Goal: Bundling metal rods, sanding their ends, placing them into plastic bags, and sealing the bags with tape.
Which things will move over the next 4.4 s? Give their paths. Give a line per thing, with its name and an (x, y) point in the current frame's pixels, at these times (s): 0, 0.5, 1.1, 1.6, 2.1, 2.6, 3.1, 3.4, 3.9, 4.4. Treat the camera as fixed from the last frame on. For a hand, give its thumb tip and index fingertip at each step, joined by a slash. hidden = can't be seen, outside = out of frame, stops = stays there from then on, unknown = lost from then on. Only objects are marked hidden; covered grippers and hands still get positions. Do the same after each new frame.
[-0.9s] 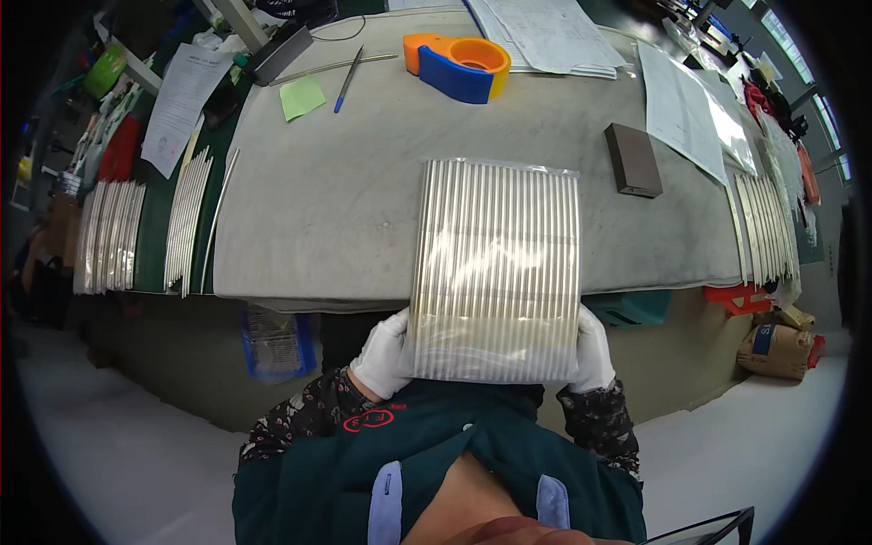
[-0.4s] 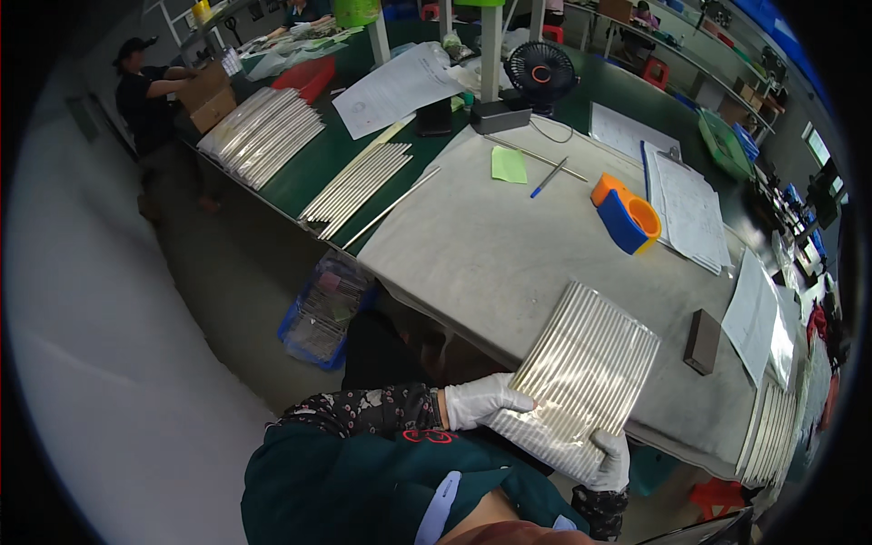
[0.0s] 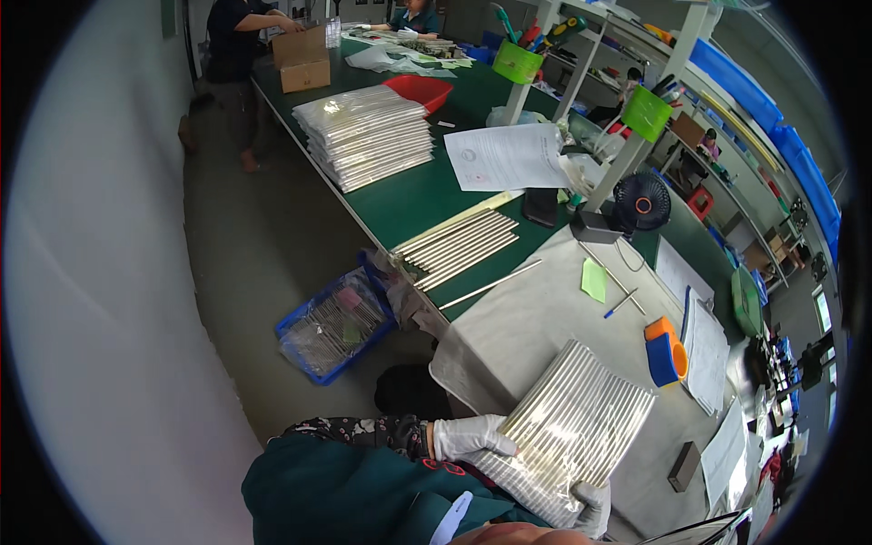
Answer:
clear plastic bag of metal rods: (570, 429) (449, 203) (359, 111) (365, 112) (363, 104) stops
left hand: (519, 455)/(540, 443) (372, 189)/(394, 187) (286, 89)/(299, 87) (300, 87)/(309, 94) (335, 135)/(329, 113) (328, 141)/(331, 116) (315, 149)/(330, 116) (320, 155)/(331, 118) (326, 162)/(332, 114) (338, 167)/(331, 111)
right hand: (575, 488)/(580, 456) (476, 215)/(457, 198) (354, 107)/(345, 115) (414, 156)/(408, 161) (587, 424)/(596, 410) (577, 435)/(583, 420) stops

